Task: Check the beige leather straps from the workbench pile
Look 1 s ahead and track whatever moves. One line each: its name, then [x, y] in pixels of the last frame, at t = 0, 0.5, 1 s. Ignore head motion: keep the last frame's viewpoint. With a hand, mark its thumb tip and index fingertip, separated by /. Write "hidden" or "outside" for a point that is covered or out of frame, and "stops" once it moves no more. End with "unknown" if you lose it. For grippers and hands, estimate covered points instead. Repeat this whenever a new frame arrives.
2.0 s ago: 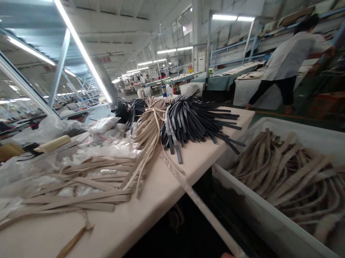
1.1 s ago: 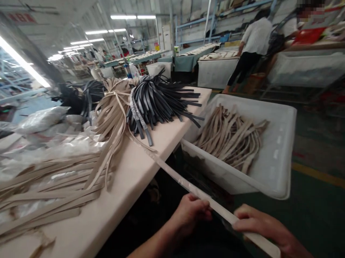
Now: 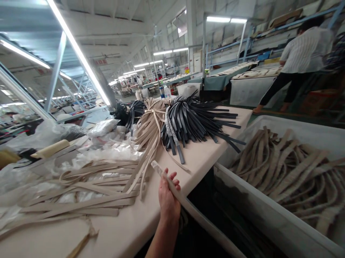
beige leather strap: [208, 226] [198, 211] [204, 210]
left hand: [165, 174]/[167, 170] [189, 193]/[190, 193] [201, 202]/[206, 205]

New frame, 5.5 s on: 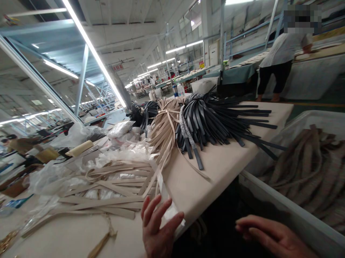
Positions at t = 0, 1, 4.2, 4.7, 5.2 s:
clear plastic sleeve: [168, 204] [195, 234] [228, 219] [270, 227] [279, 233]
right hand: [235, 229]/[227, 234] [182, 171]/[176, 174] unknown

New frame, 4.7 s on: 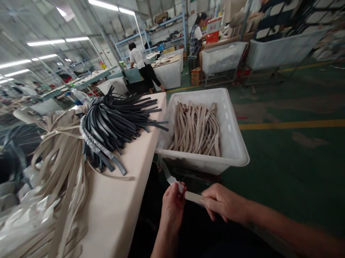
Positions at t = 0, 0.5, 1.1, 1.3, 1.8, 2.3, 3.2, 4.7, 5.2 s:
beige leather strap: [237, 221] [238, 216] [216, 197] [203, 196] [208, 197] [215, 197] [202, 186] [230, 211] [227, 202]
clear plastic sleeve: [170, 179] [176, 177] [173, 181] [169, 176] [175, 184] [181, 189] [173, 173] [220, 207] [227, 202]
left hand: [176, 182]/[179, 183] [183, 182]/[184, 185] [185, 184]/[185, 186] [190, 188]/[193, 189] [192, 192]/[194, 193] [181, 190]/[184, 188] [176, 175]/[179, 174] [171, 173]/[173, 170] [197, 194]/[203, 195]
right hand: [199, 203]/[213, 217] [198, 193]/[209, 208] [214, 199]/[201, 185] [203, 195]/[192, 182] [210, 200]/[196, 183] [221, 200]/[201, 183] [190, 177]/[180, 171] unknown

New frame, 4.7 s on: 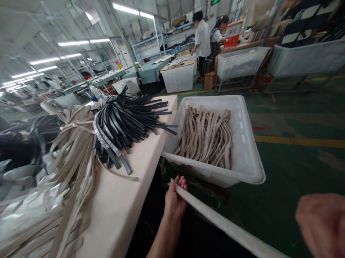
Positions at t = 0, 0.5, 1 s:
beige leather strap: [237, 233] [236, 222] [223, 224]
clear plastic sleeve: [226, 226] [236, 222] [223, 224]
left hand: [175, 179]/[178, 177] [202, 208]/[208, 209] [196, 208]/[201, 203]

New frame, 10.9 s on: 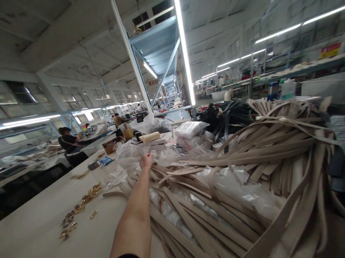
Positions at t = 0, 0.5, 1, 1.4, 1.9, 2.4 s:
clear plastic sleeve: [156, 156] [161, 130] outside hidden hidden hidden
left hand: [153, 154]/[151, 156] [152, 107]/[152, 112] unknown

